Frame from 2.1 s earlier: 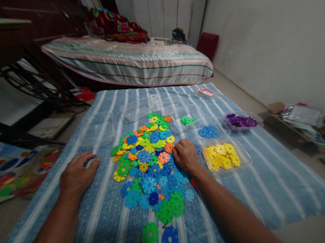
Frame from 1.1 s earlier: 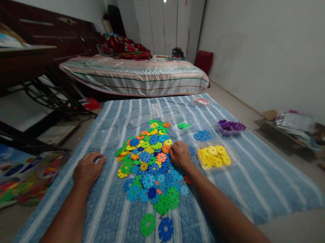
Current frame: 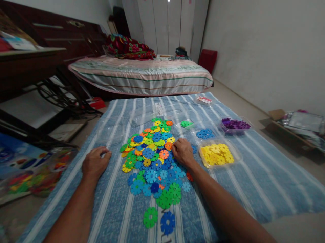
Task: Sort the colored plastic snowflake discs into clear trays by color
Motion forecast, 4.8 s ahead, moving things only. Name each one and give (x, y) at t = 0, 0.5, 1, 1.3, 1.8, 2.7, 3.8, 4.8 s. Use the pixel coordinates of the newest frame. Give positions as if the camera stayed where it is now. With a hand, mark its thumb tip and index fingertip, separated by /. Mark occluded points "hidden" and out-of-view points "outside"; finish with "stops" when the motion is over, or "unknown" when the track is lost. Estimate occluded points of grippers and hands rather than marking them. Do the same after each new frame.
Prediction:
left hand: (109, 151)/(108, 153) (110, 152)/(109, 153) (112, 152)/(112, 153) (135, 152)/(137, 151) (158, 159)/(158, 156) (157, 158)/(159, 161) (138, 146)/(140, 147) (140, 147)/(141, 149)
right hand: (173, 145)/(174, 150) (174, 145)/(174, 150) (175, 146)/(175, 150) (175, 146)/(176, 150) (175, 146)/(175, 149) (166, 156)/(165, 154) (174, 161)/(173, 161) (178, 198)/(173, 187)

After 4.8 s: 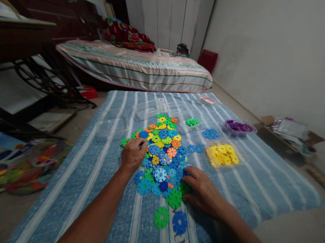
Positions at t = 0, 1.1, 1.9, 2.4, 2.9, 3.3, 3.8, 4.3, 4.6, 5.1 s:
green snowflake disc: hidden (184, 194) (185, 193) (193, 139) hidden hidden hidden hidden hidden hidden
green snowflake disc: (175, 198) (175, 198) (175, 198) (175, 198) (175, 198) (175, 200) (174, 198) (186, 157) hidden hidden
right hand: (186, 196)/(181, 185) (189, 144)/(189, 145) (188, 199)/(184, 191) (196, 139)/(198, 141) (188, 161)/(186, 163) (177, 206)/(175, 191) (175, 206)/(174, 193) (186, 155)/(185, 157) (188, 140)/(186, 140) (173, 206)/(171, 194)

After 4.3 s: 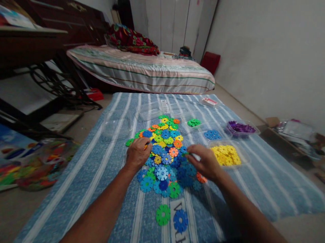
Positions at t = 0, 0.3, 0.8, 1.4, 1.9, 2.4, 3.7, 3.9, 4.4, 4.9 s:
large green snowflake disc: (163, 215) (163, 215) (163, 215) (163, 215) (163, 215) (163, 215) (176, 162) (195, 122) hidden hidden
green snowflake disc: (174, 190) (174, 190) (174, 192) (174, 183) (196, 119) hidden hidden hidden hidden hidden
small yellow snowflake disc: (157, 159) (157, 159) (157, 159) (157, 159) (157, 159) (157, 159) (157, 159) (157, 159) (160, 162) (179, 155)
right hand: (187, 154)/(186, 156) (189, 140)/(187, 140) (174, 204)/(172, 192) (177, 190)/(175, 189) (194, 127)/(193, 127) (180, 200)/(176, 197) (180, 157)/(180, 161) (193, 125)/(192, 125) (158, 181)/(157, 173) (174, 165)/(177, 169)

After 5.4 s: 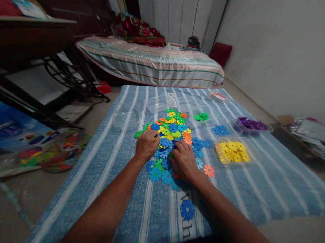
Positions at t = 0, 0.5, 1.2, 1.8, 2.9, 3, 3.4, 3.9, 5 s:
small green snowflake disc: (172, 156) (174, 153) (202, 118) hidden hidden hidden hidden hidden hidden
green snowflake disc: hidden hidden (157, 166) (157, 166) (160, 174) (165, 168) hidden hidden hidden
right hand: (169, 158)/(171, 155) (175, 156)/(175, 156) (199, 117)/(197, 117) (150, 189)/(152, 175) (162, 173)/(165, 174) (166, 164)/(169, 168) (197, 122)/(198, 121) (160, 171)/(163, 164) (170, 150)/(170, 141)

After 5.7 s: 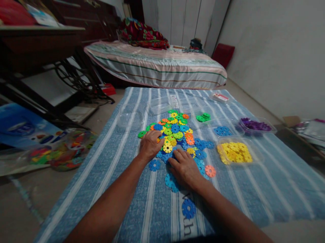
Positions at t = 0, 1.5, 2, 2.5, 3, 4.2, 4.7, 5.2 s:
blue snowflake disc: hidden hidden hidden hidden hidden (174, 168) (177, 159) (178, 158)
right hand: (170, 167)/(168, 162) (170, 167)/(170, 168) (212, 134)/(210, 134) (187, 159)/(185, 156) (176, 171)/(178, 160) (178, 171)/(175, 173) (178, 162)/(177, 165) (180, 160)/(179, 164)

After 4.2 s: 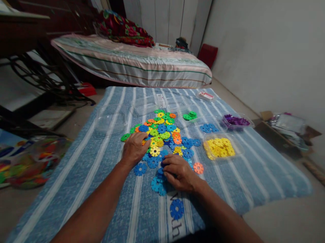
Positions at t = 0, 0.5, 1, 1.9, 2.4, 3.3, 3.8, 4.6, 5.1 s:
blue snowflake disc: (161, 171) (164, 162) (165, 160) (184, 149) (195, 142) hidden hidden hidden hidden
blue snowflake disc: hidden hidden hidden hidden hidden (158, 182) (175, 153) hidden hidden
right hand: (165, 174)/(162, 176) (165, 165)/(165, 168) (167, 162)/(167, 167) (187, 147)/(184, 151) (199, 140)/(196, 142) (160, 185)/(157, 183) (180, 154)/(175, 156) (185, 177)/(182, 169) (186, 164)/(187, 166)

